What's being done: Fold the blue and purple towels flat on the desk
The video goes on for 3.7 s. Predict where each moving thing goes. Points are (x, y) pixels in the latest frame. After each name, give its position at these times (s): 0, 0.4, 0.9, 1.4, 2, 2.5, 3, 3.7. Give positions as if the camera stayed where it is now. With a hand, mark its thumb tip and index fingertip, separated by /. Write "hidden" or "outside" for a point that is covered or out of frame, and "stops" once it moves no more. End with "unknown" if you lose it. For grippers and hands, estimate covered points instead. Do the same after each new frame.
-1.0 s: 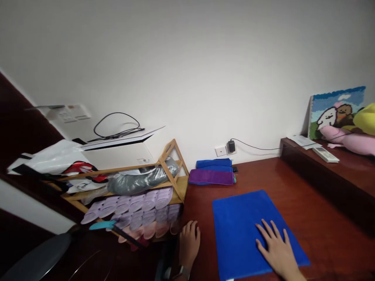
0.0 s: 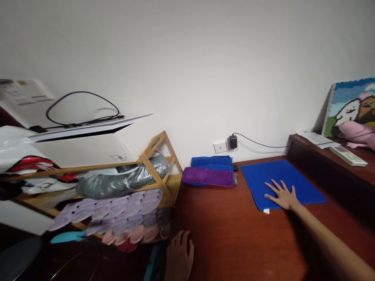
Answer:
blue towel with white tag: (279, 182) (275, 175) (278, 178) stops
purple towel: (209, 176) (209, 176) (206, 178) (208, 178) (215, 225) outside outside outside
left hand: (187, 241)/(189, 232) (187, 242)/(190, 234) (186, 246)/(190, 236) (185, 249)/(190, 237) (190, 256)/(196, 253) outside outside outside
right hand: (265, 194)/(266, 183) (264, 184)/(265, 176) (227, 185)/(221, 178) (231, 181)/(227, 177) (231, 240)/(229, 238) outside outside outside

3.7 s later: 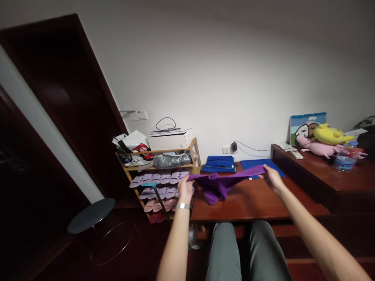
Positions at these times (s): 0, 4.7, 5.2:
purple towel: (223, 183) (230, 194) (218, 208)
left hand: (189, 173)/(188, 175) (237, 199)/(234, 202) unknown
right hand: (261, 164)/(262, 168) (227, 162)/(225, 165) (204, 185)/(203, 182)

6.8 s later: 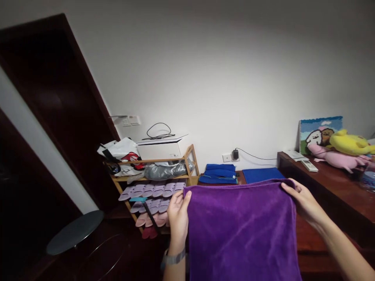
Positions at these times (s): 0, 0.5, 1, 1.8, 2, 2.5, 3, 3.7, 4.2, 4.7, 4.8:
blue towel with white tag: (262, 175) (262, 175) (262, 175) (267, 178) stops
purple towel: (242, 233) (230, 214) (233, 218) (232, 219) (232, 219) (232, 219) (232, 219) (232, 219) (232, 219) (233, 225) (232, 224)
left hand: (190, 194)/(185, 192) (209, 198)/(209, 195) (221, 227)/(219, 214) (212, 229)/(213, 215) (212, 229)/(213, 215) (211, 229)/(213, 216) (212, 229)/(213, 215) (214, 228)/(214, 215) (216, 228)/(215, 215) (217, 228)/(215, 215) (221, 218)/(221, 208)
right hand: (280, 185)/(282, 187) (246, 193)/(246, 192) (249, 229)/(249, 218) (256, 184)/(259, 180) (256, 187)/(256, 185) (254, 184)/(254, 185) (249, 187)/(250, 189) (251, 197)/(252, 191) (251, 202)/(250, 195) (247, 217)/(248, 208) (243, 208)/(245, 201)

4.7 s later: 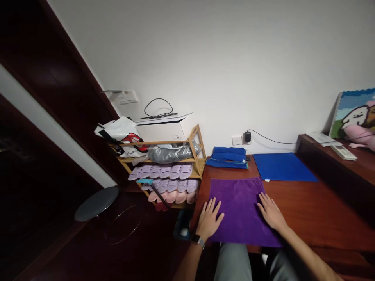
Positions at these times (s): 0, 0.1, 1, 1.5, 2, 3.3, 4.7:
left hand: (224, 212)/(222, 199) (229, 203)/(228, 193) (220, 189)/(218, 181) (215, 204)/(212, 202) (229, 220)/(225, 207) (228, 181)/(226, 175) (241, 194)/(240, 186)
right hand: (256, 202)/(258, 193) (253, 194)/(255, 186) (243, 183)/(245, 175) (249, 194)/(253, 187) (257, 192)/(258, 184) (250, 181)/(254, 175) (256, 192)/(257, 184)

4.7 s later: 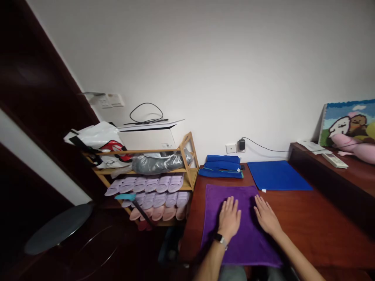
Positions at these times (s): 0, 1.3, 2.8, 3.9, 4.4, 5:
left hand: (238, 210)/(236, 200) (218, 242)/(212, 224) (294, 274)/(288, 244) (288, 267)/(295, 252) (245, 202)/(242, 193) (214, 192)/(211, 185)
right hand: (254, 206)/(254, 196) (258, 232)/(257, 217) (254, 206)/(250, 199) (248, 192)/(249, 185) (250, 200)/(250, 192) (249, 197)/(249, 189)

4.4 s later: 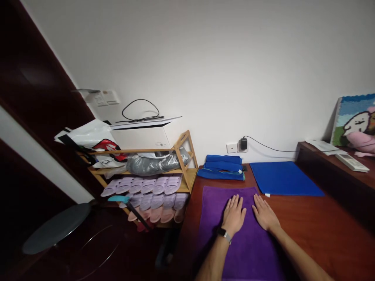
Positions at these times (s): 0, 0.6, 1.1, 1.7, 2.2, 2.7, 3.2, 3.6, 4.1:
left hand: (246, 209)/(244, 198) (213, 195)/(211, 187) (214, 195)/(212, 186) (231, 197)/(228, 189) (213, 197)/(210, 189) (255, 211)/(251, 200) (216, 212)/(212, 201) (217, 212)/(214, 200) (225, 231)/(222, 217)
right hand: (253, 206)/(253, 196) (252, 203)/(252, 192) (247, 195)/(250, 187) (248, 195)/(250, 187) (250, 204)/(252, 195) (253, 211)/(253, 200) (252, 210)/(254, 200) (257, 227)/(258, 214) (257, 227)/(257, 213)

